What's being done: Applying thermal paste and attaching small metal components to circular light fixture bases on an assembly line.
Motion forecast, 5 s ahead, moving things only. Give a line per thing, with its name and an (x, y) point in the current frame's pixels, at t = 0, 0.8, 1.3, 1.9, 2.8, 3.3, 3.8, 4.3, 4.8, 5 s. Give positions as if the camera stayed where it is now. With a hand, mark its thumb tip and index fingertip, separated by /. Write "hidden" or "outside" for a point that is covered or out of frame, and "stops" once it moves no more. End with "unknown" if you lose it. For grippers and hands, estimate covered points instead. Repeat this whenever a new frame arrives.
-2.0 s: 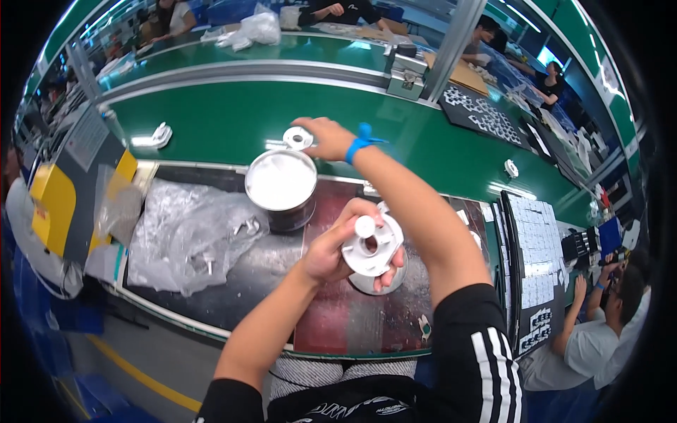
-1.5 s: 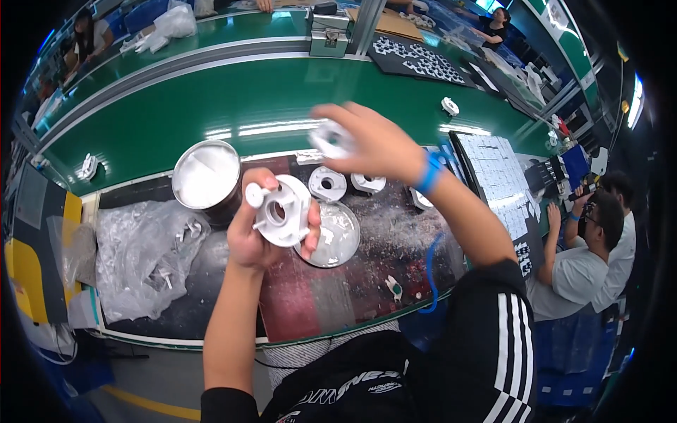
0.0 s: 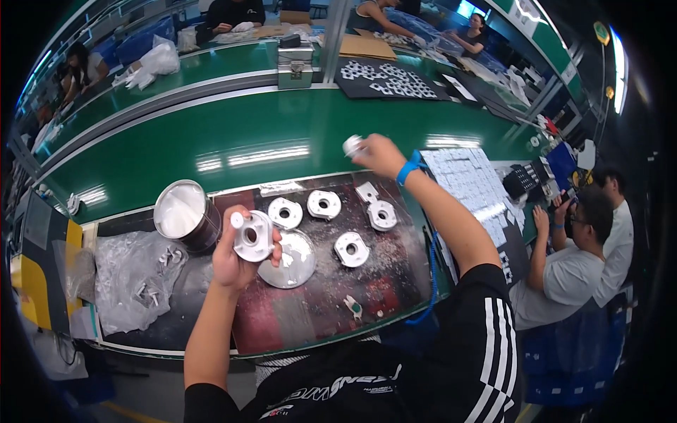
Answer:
white round fixture base with pin: (252, 235) (274, 237) (278, 240) (297, 253) (285, 249) (288, 257) (285, 260) (292, 262) (278, 193) (277, 150)
white round fixture base: (354, 147) (349, 184) stops
square metal plate with lens: hidden (487, 294) (481, 298) (331, 279) (318, 267) (293, 253) (293, 256) (297, 260) (279, 193) (279, 150)
left hand: (229, 218)/(247, 214) (253, 224)/(269, 209) (265, 234)/(272, 214) (314, 272)/(288, 230) (309, 262)/(291, 226) (288, 240)/(304, 231) (291, 244)/(307, 236) (300, 254)/(309, 238) (285, 190)/(276, 174) (283, 150)/(264, 142)
right hand: (359, 162)/(362, 152) (481, 293)/(490, 289) (475, 300)/(484, 294) (334, 290)/(337, 274) (315, 284)/(333, 251) (319, 266)/(310, 248) (321, 270)/(310, 255) (337, 263)/(338, 241) (387, 255)/(386, 246) (374, 264)/(377, 252)

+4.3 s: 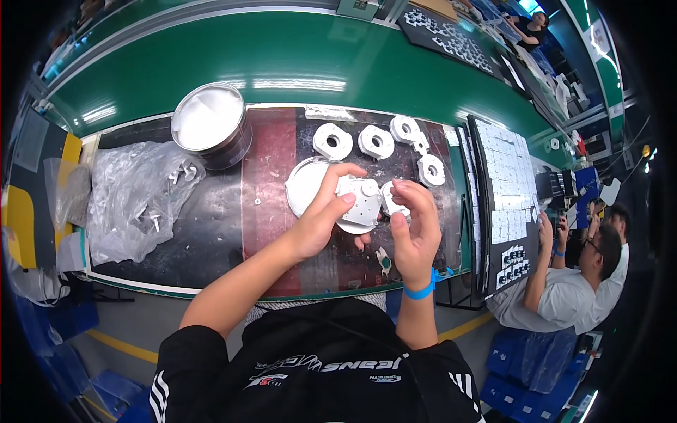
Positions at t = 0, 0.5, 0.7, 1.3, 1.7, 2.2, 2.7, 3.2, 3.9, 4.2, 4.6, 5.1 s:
white round fixture base with pin: (358, 203) (341, 117) (334, 72) (295, 71) stops
white round fixture base: (392, 199) (392, 199) (392, 199) (390, 243) (282, 271) (275, 261) (352, 268) (372, 256) (352, 244) (360, 250) (354, 258) (357, 256)
square metal plate with lens: (361, 202) (341, 117) (336, 72) (296, 68) stops
square metal plate with lens: hidden hidden hidden hidden hidden (507, 269) (498, 277) (406, 277) (407, 258) (399, 280) (405, 270) (370, 262)
left hand: (354, 194)/(364, 176) (343, 116)/(331, 96) (338, 74)/(315, 61) (390, 208)/(393, 172) (260, 257)/(291, 239) (256, 249)/(276, 227) (347, 267)/(351, 237) (385, 272)/(369, 231) (339, 235)/(353, 215) (345, 255)/(354, 222) (332, 249)/(354, 229) (337, 244)/(355, 229)
right hand: (393, 213)/(398, 189) (431, 215)/(432, 206) (413, 221)/(420, 209) (386, 268)/(389, 245) (339, 242)/(339, 219) (504, 263)/(510, 262) (493, 281)/(501, 281) (410, 289)/(420, 274) (413, 275)/(406, 231) (415, 293)/(407, 238) (406, 290)/(415, 236) (372, 279)/(374, 256)

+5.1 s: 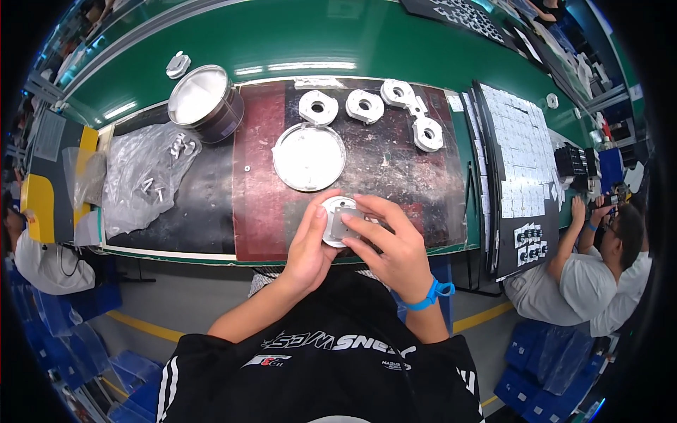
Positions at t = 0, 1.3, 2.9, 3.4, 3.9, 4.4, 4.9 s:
white round fixture base: (338, 220) (252, 237) (252, 212) (252, 211) (254, 214) (287, 226) (294, 230)
square metal plate with lens: (346, 224) (267, 240) (266, 219) (261, 218) (264, 218) (298, 229) (301, 231)
small white plastic pin: hidden hidden (347, 209) (314, 170) (331, 177) (332, 189) (334, 191)
left hand: (317, 207)/(340, 193) (273, 234)/(282, 209) (282, 218)/(279, 194) (276, 217)/(276, 194) (284, 219)/(277, 191) (321, 232)/(318, 199) (323, 230)/(319, 202)
right hand: (351, 243)/(348, 217) (297, 249)/(284, 223) (358, 213)/(353, 207) (324, 174)/(324, 168) (334, 182)/(336, 165) (337, 192)/(337, 176) (336, 192)/(340, 179)

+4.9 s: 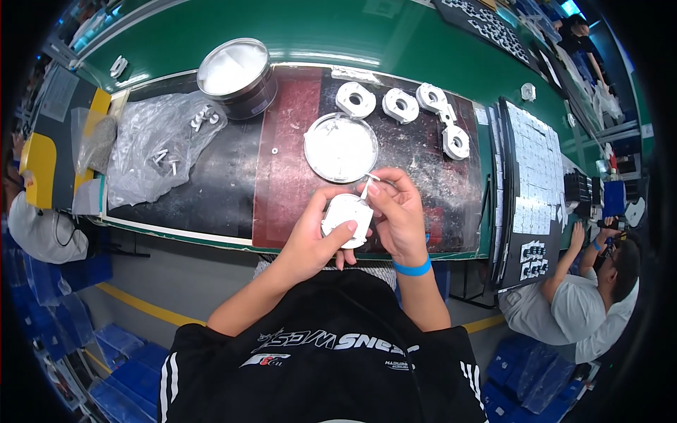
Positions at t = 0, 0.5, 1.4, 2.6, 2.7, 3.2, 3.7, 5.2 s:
white round fixture base: (347, 220) (344, 220) (350, 36) (167, 55) stops
white round fixture base: (355, 100) (355, 100) (359, 99) (432, 234) (425, 242) (420, 231) (414, 227) (376, 210)
square metal plate with lens: (348, 222) (345, 221) (356, 36) (165, 53) stops
square metal plate with lens: hidden hidden hidden (540, 261) (540, 261) (535, 257) (490, 246) (391, 215)
small white plastic pin: (368, 185) (365, 185) (356, 25) hidden hidden hidden hidden hidden
left hand: (355, 224)/(350, 194) (352, 222)/(349, 194) (345, 32)/(338, 33) (439, 257)/(430, 206) (434, 277)/(440, 222) (428, 234)/(428, 210) (426, 235)/(423, 199) (361, 191)/(382, 188)
right hand: (371, 186)/(375, 174) (369, 188)/(372, 177) (347, 112)/(358, 78) (441, 242)/(430, 232) (436, 240)/(423, 232) (523, 253)/(530, 253) (466, 246)/(493, 227) (388, 230)/(398, 213)

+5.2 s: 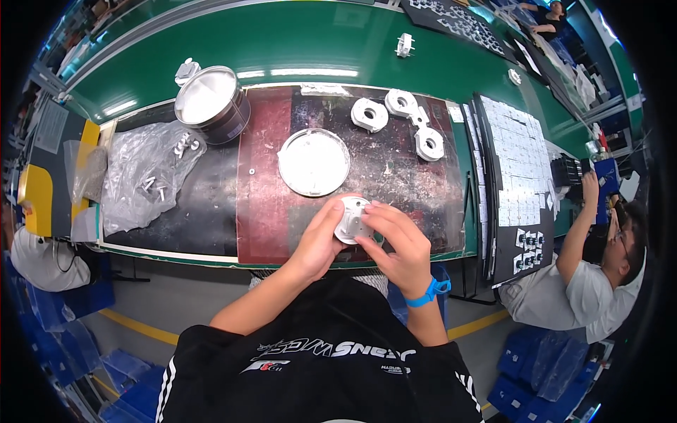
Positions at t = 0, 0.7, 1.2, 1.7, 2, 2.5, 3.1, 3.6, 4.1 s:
white round fixture base: (352, 219) (297, 217) (162, 261) (162, 254) (175, 232) (204, 224) (231, 219) (286, 215) (294, 219)
square metal plate with lens: (358, 222) (295, 221) (168, 263) (160, 258) (170, 235) (198, 227) (222, 222) (275, 219) (287, 223)
small white plastic pin: hidden hidden hidden (191, 189) (234, 212) (299, 166) (317, 174) (311, 182) (317, 188)
left hand: (336, 202)/(358, 197) (307, 212)/(319, 201) (206, 244)/(207, 227) (195, 248)/(195, 231) (197, 231)/(198, 213) (220, 226)/(221, 207) (257, 221)/(257, 202) (313, 216)/(311, 194) (319, 217)/(317, 197)
right hand: (364, 238)/(371, 219) (329, 242)/(323, 221) (189, 158)/(182, 151) (213, 189)/(207, 180) (269, 215)/(264, 208) (334, 168)/(335, 163) (343, 174)/(343, 152) (333, 188)/(337, 172) (333, 192)/(338, 177)

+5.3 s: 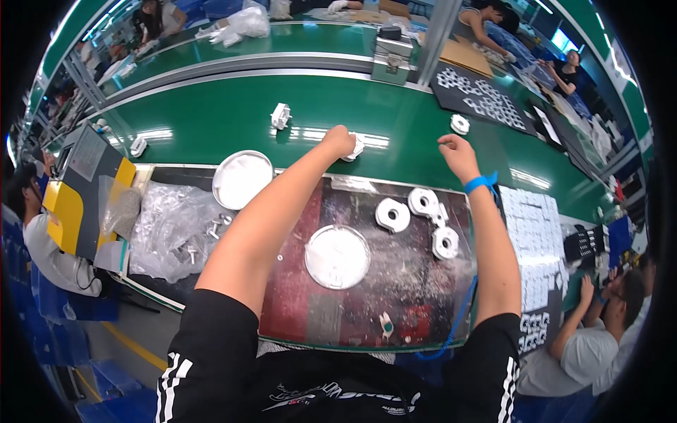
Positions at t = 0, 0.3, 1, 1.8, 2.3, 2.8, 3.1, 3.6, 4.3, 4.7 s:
white round fixture base: (352, 147) (278, 149) stops
white round fixture base: (280, 116) (275, 114) (309, 191) (311, 304) (381, 312) (391, 338) (389, 330) (368, 309) (347, 309) (344, 309)
white round fixture base: (459, 124) (459, 124) (459, 124) (426, 160) (450, 195) stops
square metal plate with lens: (353, 146) (278, 148) stops
square metal plate with lens: hidden hidden hidden hidden (531, 325) (531, 325) (528, 322) (395, 337) (354, 323) (360, 317)
small white plastic pin: (355, 150) (358, 117) (358, 117) (358, 117) hidden hidden hidden hidden hidden hidden
left hand: (355, 138)/(343, 137) (283, 105)/(277, 90) (298, 191)/(303, 172) (293, 300)/(312, 286) (367, 318)/(371, 290) (386, 315)/(409, 322) (392, 331)/(398, 311) (380, 323)/(376, 291) (356, 313)/(355, 287) (340, 302)/(352, 288)
right hand: (444, 148)/(441, 142) (457, 137)/(455, 128) (445, 157)/(444, 154) (423, 171)/(428, 151) (389, 341)/(404, 298) (511, 332)/(526, 328) (522, 322)/(538, 313) (391, 345)/(405, 323) (360, 335)/(363, 303) (363, 328)/(365, 306)

